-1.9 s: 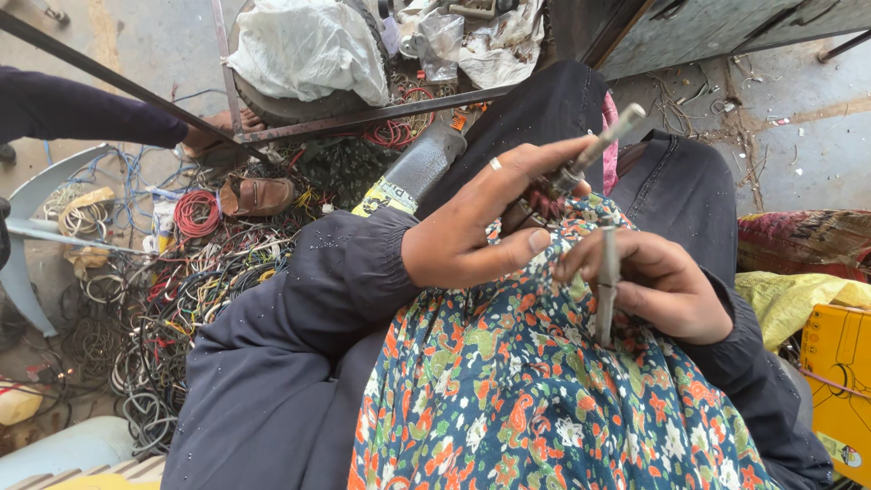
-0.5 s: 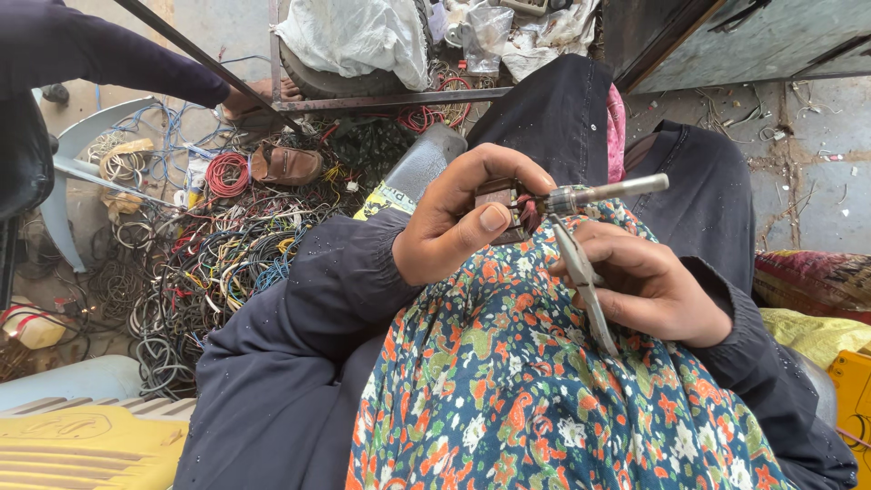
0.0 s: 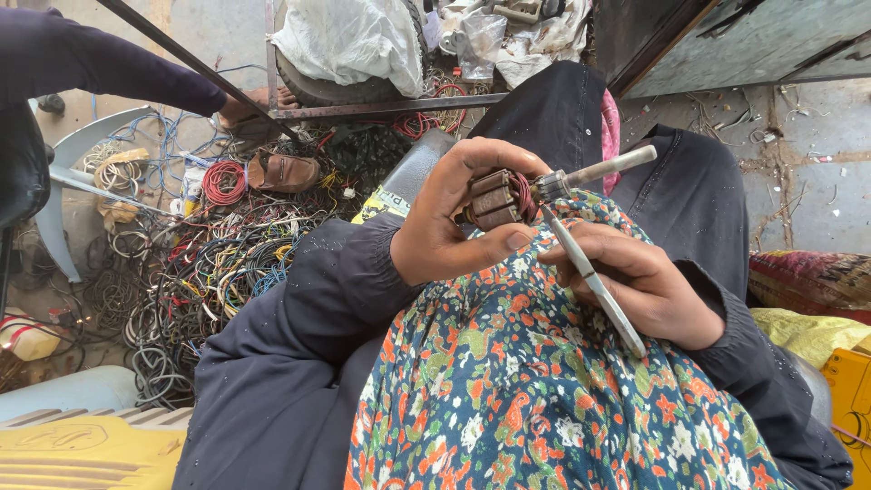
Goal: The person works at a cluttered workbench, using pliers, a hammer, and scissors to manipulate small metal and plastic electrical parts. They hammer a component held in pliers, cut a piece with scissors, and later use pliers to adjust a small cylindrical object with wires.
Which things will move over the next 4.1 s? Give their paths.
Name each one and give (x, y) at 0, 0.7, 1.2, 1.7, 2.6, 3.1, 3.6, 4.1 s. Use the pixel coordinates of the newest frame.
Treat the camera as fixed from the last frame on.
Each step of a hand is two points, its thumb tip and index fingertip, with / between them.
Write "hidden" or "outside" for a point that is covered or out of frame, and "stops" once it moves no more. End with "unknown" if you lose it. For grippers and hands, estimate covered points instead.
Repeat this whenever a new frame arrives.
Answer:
small motor armature with metal shaft: (506, 197) (513, 191) (518, 186) (524, 182) (542, 192) (565, 205) (571, 219) (571, 209)
metal pliers: (588, 275) (590, 267) (594, 261) (589, 264) (614, 255) (688, 256) (665, 256) (655, 242)
left hand: (523, 237)/(519, 168) (541, 230)/(535, 156) (543, 227)/(549, 151) (541, 207)/(557, 146) (540, 186)/(576, 163) (565, 216)/(597, 188) (563, 215)/(597, 197) (565, 207)/(580, 182)
right hand: (576, 288)/(549, 262) (580, 279)/(549, 250) (586, 265)/(554, 240) (577, 266)/(555, 246) (603, 268)/(579, 243) (601, 257)/(612, 217) (595, 236)/(598, 227) (586, 242)/(587, 232)

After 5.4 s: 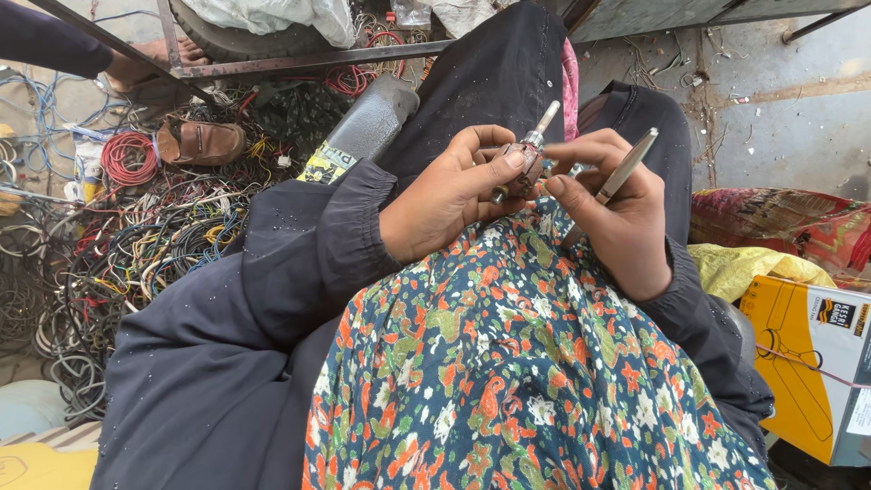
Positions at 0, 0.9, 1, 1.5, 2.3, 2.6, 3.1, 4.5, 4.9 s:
small motor armature with metal shaft: (524, 163) (519, 162) (514, 160) (517, 162) (532, 162) (545, 163) (549, 162) (532, 182) (525, 187)
metal pliers: (612, 185) (600, 191) (604, 188) (617, 188) (637, 168) (640, 171) (660, 180) (545, 210) (543, 203)
left hand: (514, 153)/(515, 139) (509, 157)/(506, 136) (505, 160)/(505, 135) (511, 160)/(529, 140) (507, 140)/(547, 157) (513, 145)/(556, 134) (544, 183)/(585, 125) (521, 185)/(553, 162) (527, 196)/(541, 180)
right hand: (555, 181)/(556, 153) (538, 203)/(535, 199) (541, 201)/(538, 196) (556, 198)/(552, 196) (598, 170)/(592, 148) (597, 173)/(598, 150) (608, 187)/(613, 159) (552, 236)/(536, 202) (551, 230)/(527, 198)

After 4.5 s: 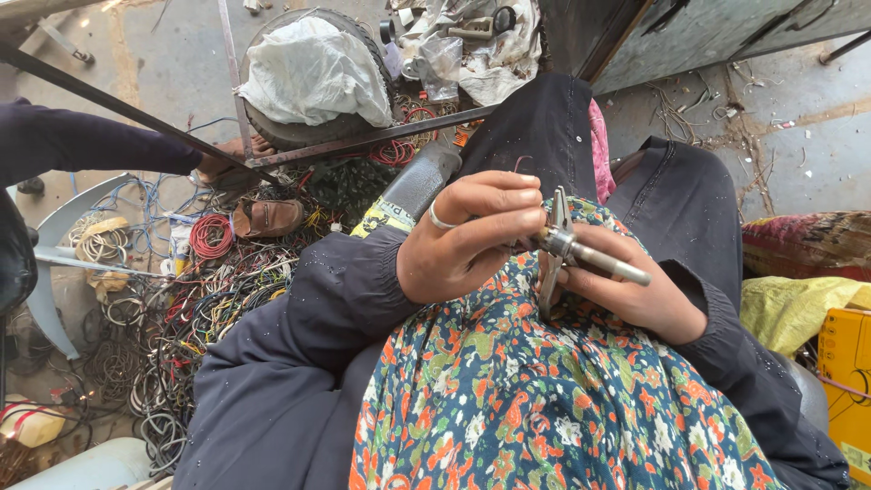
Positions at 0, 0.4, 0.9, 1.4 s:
small motor armature with metal shaft: (523, 233) (515, 239) (508, 257) (517, 263)
left hand: (518, 235)/(534, 216) (522, 244)/(522, 234) (509, 267)/(511, 258) (516, 272)/(521, 257)
right hand: (564, 277)/(546, 244) (560, 271)/(536, 242) (554, 275)/(528, 243) (551, 274)/(524, 241)

